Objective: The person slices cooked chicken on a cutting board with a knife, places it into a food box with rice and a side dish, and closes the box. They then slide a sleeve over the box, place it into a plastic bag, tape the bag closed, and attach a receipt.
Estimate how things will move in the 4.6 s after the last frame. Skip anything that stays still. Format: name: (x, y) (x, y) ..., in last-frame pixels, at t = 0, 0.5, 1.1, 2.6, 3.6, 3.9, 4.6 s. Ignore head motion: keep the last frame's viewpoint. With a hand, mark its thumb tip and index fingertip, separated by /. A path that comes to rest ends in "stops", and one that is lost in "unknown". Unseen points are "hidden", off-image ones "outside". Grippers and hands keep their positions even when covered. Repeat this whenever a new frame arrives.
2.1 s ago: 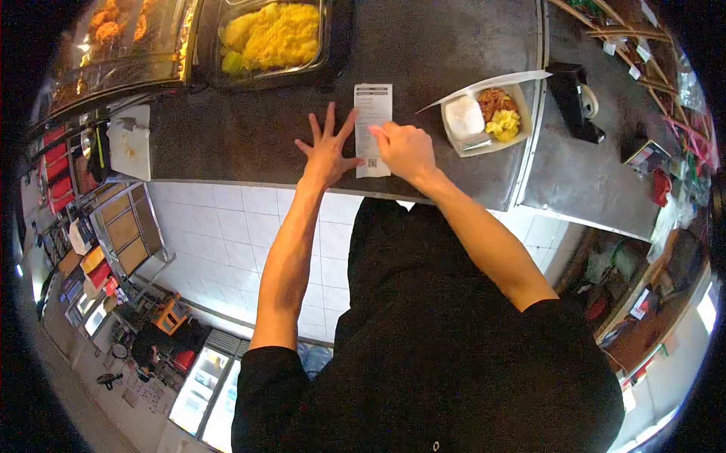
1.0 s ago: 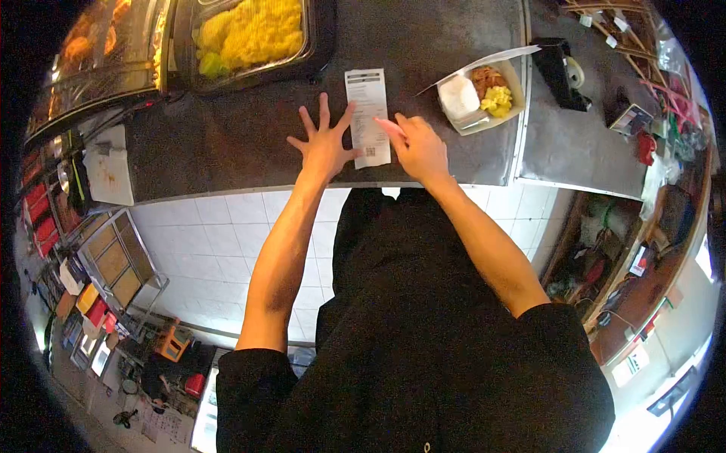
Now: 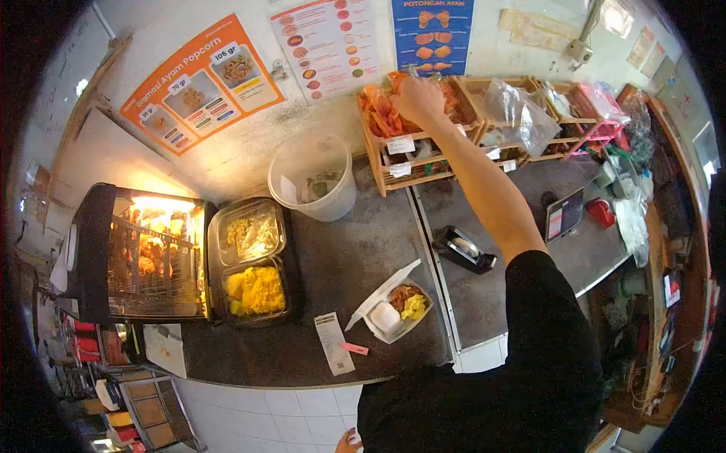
orange and blue food box: (396, 309) (396, 309) (396, 309) (396, 318) (396, 338) (397, 343) (497, 301)
orange sauce sachet: hidden (379, 89) (428, 235) hidden hidden hidden hidden
left hand: (363, 442)/(354, 425) (364, 440)/(348, 428) (351, 341)/(333, 321) (386, 313)/(364, 287) (380, 336)/(373, 315) (388, 353)/(387, 314) (491, 321)/(476, 300)
right hand: (398, 95)/(405, 94) (385, 74)/(389, 71) (436, 224)/(437, 220) (416, 349)/(423, 350) (412, 344)/(431, 320) (404, 354)/(417, 319) (495, 263)/(495, 256)

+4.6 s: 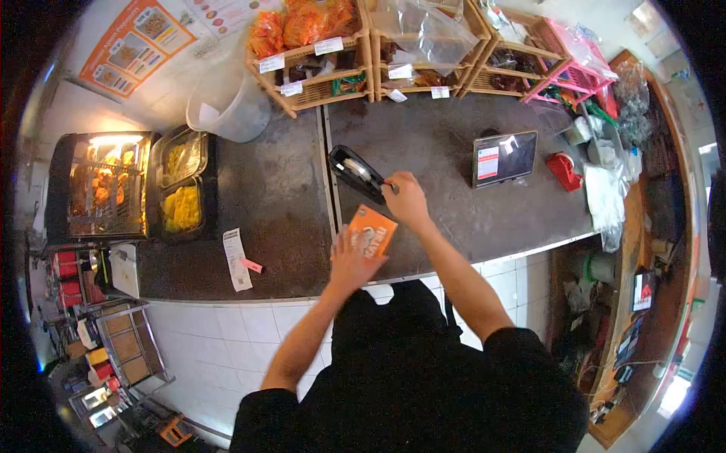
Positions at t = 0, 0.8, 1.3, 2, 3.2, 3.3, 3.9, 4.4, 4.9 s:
orange and blue food box: (368, 234) (394, 240) (428, 245) (442, 226) (435, 236) stops
clear plastic bag: hidden hidden hidden hidden hidden (666, 179) (649, 189) (635, 272) (566, 359)
left hand: (376, 260)/(360, 231) (411, 257)/(387, 240) (450, 256)/(426, 221) (463, 240)/(448, 217) (676, 175)/(680, 160) (671, 174)/(669, 166) (646, 195)/(644, 194) (630, 297)/(625, 283) (574, 354)/(568, 351)
right hand: (380, 191)/(386, 185) (420, 235)/(424, 236) (454, 240)/(456, 226) (547, 202)/(546, 194) (683, 181)/(682, 179) (686, 181)/(686, 178) (649, 215)/(656, 202) (636, 269)/(645, 261) (567, 363)/(575, 355)

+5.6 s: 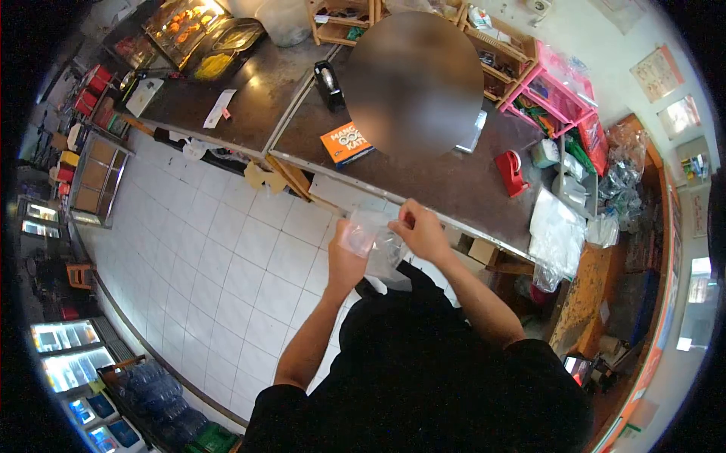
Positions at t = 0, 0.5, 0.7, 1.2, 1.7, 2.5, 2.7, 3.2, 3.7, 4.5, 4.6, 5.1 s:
orange and blue food box: (347, 143) (347, 143) (347, 143) (347, 143) (347, 143) (371, 130) (384, 68) (425, 169) (438, 181) (378, 151) stops
clear plastic bag: (378, 246) (389, 183) (388, 148) (323, 90) (292, 98) (298, 109) (345, 109) (436, 141) (480, 138) (406, 125) (403, 126) (383, 137)
small clear plastic packet: hidden hidden hidden hidden hidden hidden hidden hidden hidden (573, 192) (574, 190) (594, 179)
left hand: (371, 237)/(361, 231) (372, 166)/(379, 181) (361, 149)/(364, 166) (263, 93)/(257, 92) (248, 120)/(246, 114) (310, 92)/(311, 91) (338, 90)/(345, 87) (407, 112)/(412, 105) (453, 115)/(455, 113) (378, 91)/(378, 102) (376, 91)/(376, 102) (342, 95)/(328, 92)
right hand: (392, 224)/(408, 222) (404, 164)/(423, 165) (418, 126)/(434, 131) (390, 89)/(395, 93) (343, 69)/(333, 79) (360, 136)/(376, 99) (370, 81)/(403, 38) (412, 179)/(411, 139) (429, 189)/(432, 159) (573, 195)/(575, 196) (579, 190)/(581, 193) (603, 177)/(604, 178)

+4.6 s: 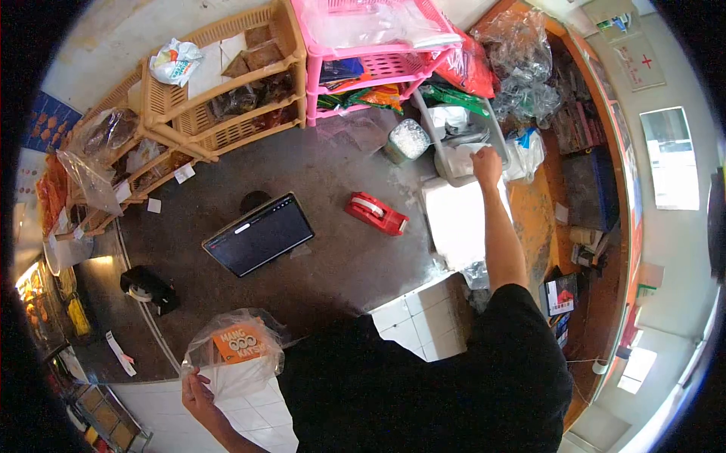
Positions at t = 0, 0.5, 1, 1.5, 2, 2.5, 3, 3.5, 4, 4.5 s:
orange and blue food box: (240, 342) (240, 342) (240, 342) (240, 342) (201, 376) (219, 342) (210, 348) (250, 380) (217, 363) (241, 336)
clear plastic bag: (235, 352) (233, 359) (206, 399) (223, 379) (185, 411) (209, 356) (205, 361) (231, 382) (202, 364) (232, 345)
small clear plastic packet: (466, 157) (493, 151) (274, 323) (213, 377) hidden hidden hidden hidden hidden hidden
left hand: (190, 375)/(199, 370) (180, 391)/(172, 391) (271, 346)/(261, 305) (195, 394)/(195, 392) (161, 413)/(158, 409) (213, 367)/(201, 355) (226, 343)/(209, 335) (224, 369)/(231, 356) (202, 360)/(194, 354) (233, 354)/(231, 351)
right hand: (474, 156)/(478, 155) (507, 142)/(508, 140) (316, 343)/(310, 321) (232, 381)/(228, 377) (229, 418)/(212, 398) (213, 364)/(199, 339) (214, 377)/(204, 359) (273, 395)/(239, 411) (378, 169)/(377, 167) (418, 128)/(423, 131)

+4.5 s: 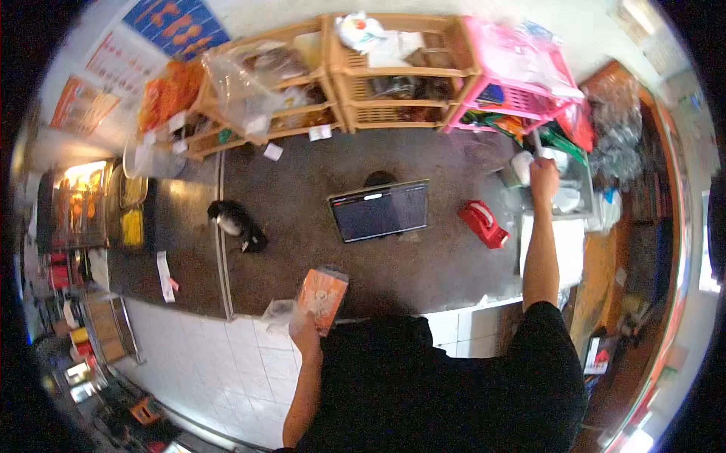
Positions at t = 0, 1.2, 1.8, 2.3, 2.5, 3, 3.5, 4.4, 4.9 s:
white paper receipt: (166, 276) (166, 276) (166, 276) (166, 276) (166, 276) (166, 276) (166, 276) (171, 272) (243, 258)
orange and blue food box: (322, 299) (316, 293) (316, 296) (316, 296) (316, 296) (316, 296) (269, 297) (215, 293) (214, 292)
clear plastic bag: (313, 304) (302, 306) (303, 308) (303, 309) (303, 308) (296, 308) (250, 304) (212, 299) (208, 298)
left hand: (311, 312)/(308, 310) (293, 315)/(294, 309) (296, 317)/(294, 310) (296, 316)/(295, 313) (297, 315)/(297, 313) (290, 312)/(288, 309) (251, 309)/(249, 302) (170, 289)/(168, 290) (216, 299)/(205, 290)
right hand: (536, 161)/(538, 164) (307, 331)/(302, 328) (300, 318)/(305, 316) (303, 317)/(307, 315) (302, 314)/(306, 313) (296, 314)/(295, 314) (247, 323)/(245, 311) (244, 322)/(249, 318) (240, 277)/(242, 272)

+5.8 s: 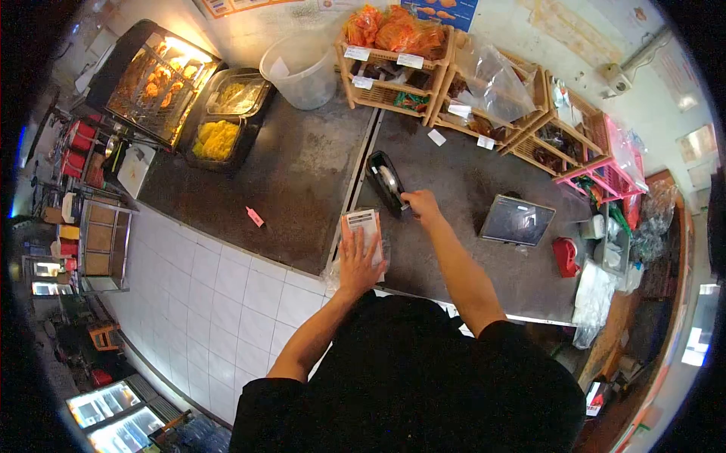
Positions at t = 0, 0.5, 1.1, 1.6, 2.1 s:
left hand: (385, 263)/(377, 233) (384, 275)/(379, 235) (380, 284)/(377, 244) (402, 266)/(392, 235) (418, 215)/(420, 217)
right hand: (402, 196)/(406, 199) (413, 217)/(416, 219) (367, 214)/(370, 212) (403, 197)/(408, 199) (451, 263)/(452, 266)

